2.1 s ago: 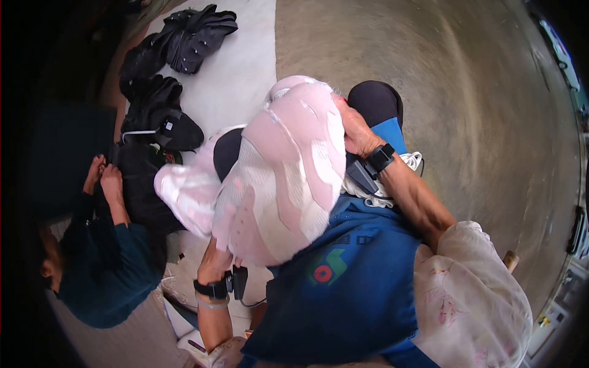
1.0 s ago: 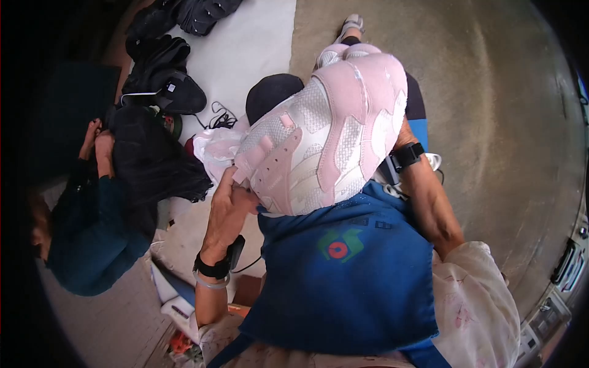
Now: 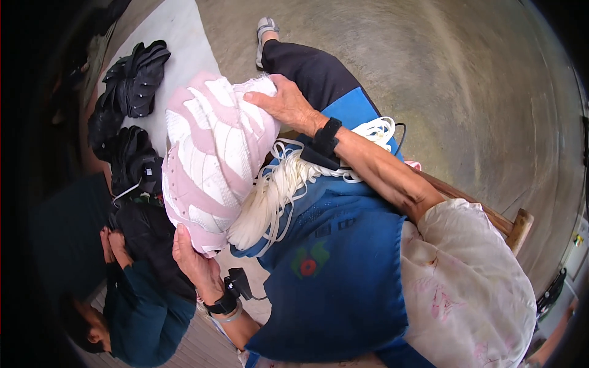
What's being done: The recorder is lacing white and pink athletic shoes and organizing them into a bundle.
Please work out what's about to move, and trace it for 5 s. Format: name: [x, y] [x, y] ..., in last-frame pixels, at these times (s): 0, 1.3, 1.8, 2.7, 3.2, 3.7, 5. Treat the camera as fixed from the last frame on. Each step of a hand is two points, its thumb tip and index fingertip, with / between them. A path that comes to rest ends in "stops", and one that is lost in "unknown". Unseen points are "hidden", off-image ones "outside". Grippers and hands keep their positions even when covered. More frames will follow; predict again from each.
stack of pink and white shoe uppers: [217, 158] [232, 163] [241, 152] [242, 152] [239, 162] [227, 158] [234, 151]
left hand: [181, 229]/[188, 215] [251, 226]/[211, 202] [282, 214]/[269, 204] [295, 196]/[298, 178] [218, 252]/[212, 243] [212, 183]/[211, 183] [262, 180]/[241, 155]
right hand: [245, 98]/[262, 83] [226, 104]/[237, 76] [239, 106]/[245, 96] [226, 126]/[260, 88] [220, 126]/[237, 74] [244, 171]/[223, 148] [267, 168]/[252, 139]

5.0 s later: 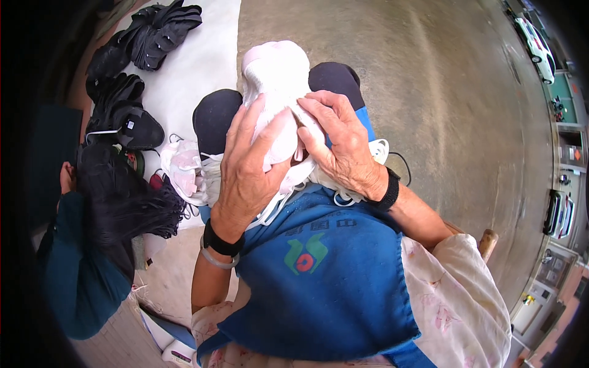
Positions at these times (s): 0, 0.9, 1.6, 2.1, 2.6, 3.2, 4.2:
stack of pink and white shoe uppers: [278, 106] [270, 116] [262, 115] [270, 100] [258, 116] [251, 123] [249, 135]
left hand: [286, 146]/[285, 111] [253, 105]/[233, 87] [271, 93]/[238, 70] [265, 81]/[234, 70] [237, 89]/[219, 79] [224, 95]/[221, 89] [223, 113]/[218, 106]
right hand: [301, 133]/[304, 101] [289, 84]/[294, 84] [259, 56]/[272, 59] [272, 152]/[289, 91] [308, 59]/[311, 65] [287, 76]/[294, 92] [292, 89]/[292, 100]

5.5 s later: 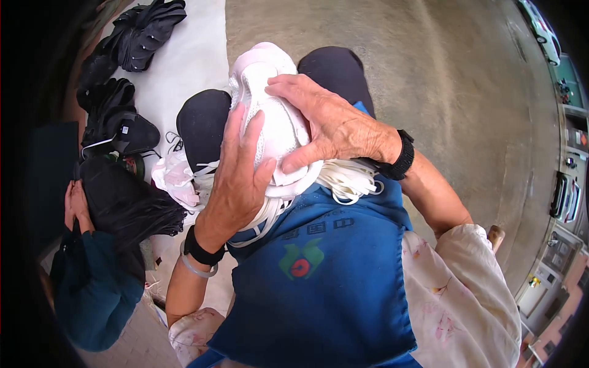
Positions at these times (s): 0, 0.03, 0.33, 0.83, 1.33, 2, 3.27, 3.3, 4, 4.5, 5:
stack of pink and white shoe uppers: [271, 115] [272, 116] [280, 114] [267, 110] [275, 95] [285, 129] [268, 126] [267, 127] [277, 127] stops
bundle of white shoelaces: [331, 177] [331, 177] [331, 177] [331, 177] [331, 177] [331, 177] [336, 228] [330, 234] [285, 314] outside [330, 207]
left hand: [270, 159]/[260, 114] [270, 160]/[261, 114] [275, 160]/[272, 120] [261, 156]/[259, 117] [267, 163]/[260, 119] [261, 169]/[253, 131] [272, 191]/[279, 183] [275, 194]/[282, 187] [309, 245]/[292, 213] [221, 333]/[207, 303] [337, 218]/[328, 199]
right hand: [288, 170]/[273, 89] [287, 171]/[272, 91] [287, 171]/[301, 98] [281, 165]/[295, 109] [279, 170]/[296, 113] [441, 142]/[432, 136] [413, 239]/[392, 214] [417, 253]/[393, 222] [344, 303]/[310, 287] [278, 297]/[236, 285] [386, 145]/[370, 136]

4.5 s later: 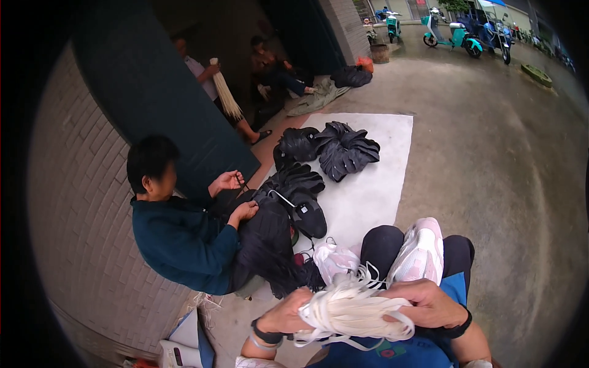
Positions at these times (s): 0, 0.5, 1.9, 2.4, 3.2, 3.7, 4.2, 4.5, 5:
bundle of white shoelaces: [350, 311] [425, 311] [445, 302] [441, 299] [415, 318] stops
single white shoelace: hidden hidden [538, 261] [507, 242] [408, 248] [416, 244] [410, 233] [398, 243] [400, 246]
left hand: [327, 331]/[340, 310] [421, 334]/[422, 321] [428, 323]/[447, 298] [433, 308]/[443, 282] [403, 240]/[413, 251] [337, 212]/[350, 220] [320, 217]/[328, 215] [413, 263]/[405, 252] [418, 276]/[409, 260]
right hand: [393, 314]/[378, 300] [473, 293]/[465, 285] [575, 231]/[571, 234] [542, 220]/[540, 217] [409, 259]/[408, 240] [481, 263]/[479, 266] [501, 237]/[502, 244] [421, 267]/[443, 256] [424, 271]/[443, 255]

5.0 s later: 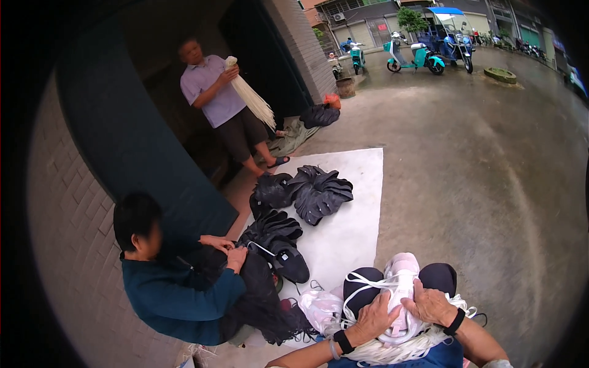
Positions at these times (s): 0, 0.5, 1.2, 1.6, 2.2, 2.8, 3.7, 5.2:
single white shoelace: [375, 283] [375, 283] [379, 286] [391, 299] [393, 276] [386, 284] [377, 292] [369, 302]
left hand: [398, 308]/[388, 295] [393, 312]/[379, 296] [366, 305]/[365, 304] [271, 283]/[276, 284] [385, 283]/[383, 278] [375, 286]/[377, 282] [378, 294]/[381, 291] [341, 284]/[350, 290]
right hand: [403, 302]/[420, 284] [406, 315]/[422, 288] [426, 290]/[427, 279] [475, 224]/[463, 223] [406, 277]/[404, 271] [399, 289]/[396, 274] [384, 298]/[388, 298] [404, 314]/[389, 311]

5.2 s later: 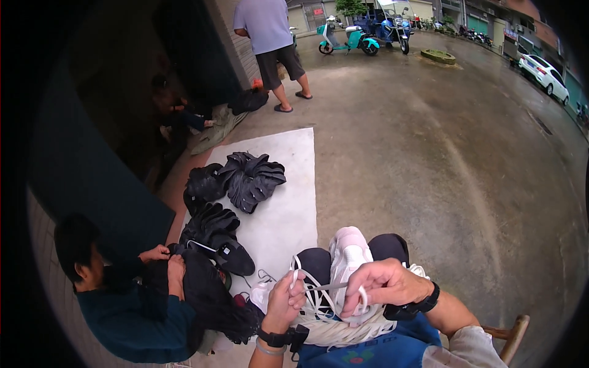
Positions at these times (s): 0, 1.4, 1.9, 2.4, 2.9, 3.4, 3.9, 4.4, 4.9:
single white shoelace: [322, 287] [361, 262] [348, 271] [346, 261] [346, 264] [346, 267] [342, 262] [348, 264] [341, 265]
left hand: [289, 272]/[299, 277] [273, 281]/[285, 283] [332, 279]/[328, 279] [319, 265]/[319, 268] [353, 283]/[344, 282] [352, 282]/[344, 282] [338, 269]/[338, 269] [343, 270]/[342, 266] [320, 272]/[319, 275]
right hand: [364, 296]/[347, 295] [457, 196]/[449, 191] [368, 272]/[367, 269] [369, 266]/[369, 263] [366, 272]/[369, 269] [360, 269]/[363, 265] [359, 269]/[354, 262] [361, 271]/[360, 263] [362, 281]/[366, 262]

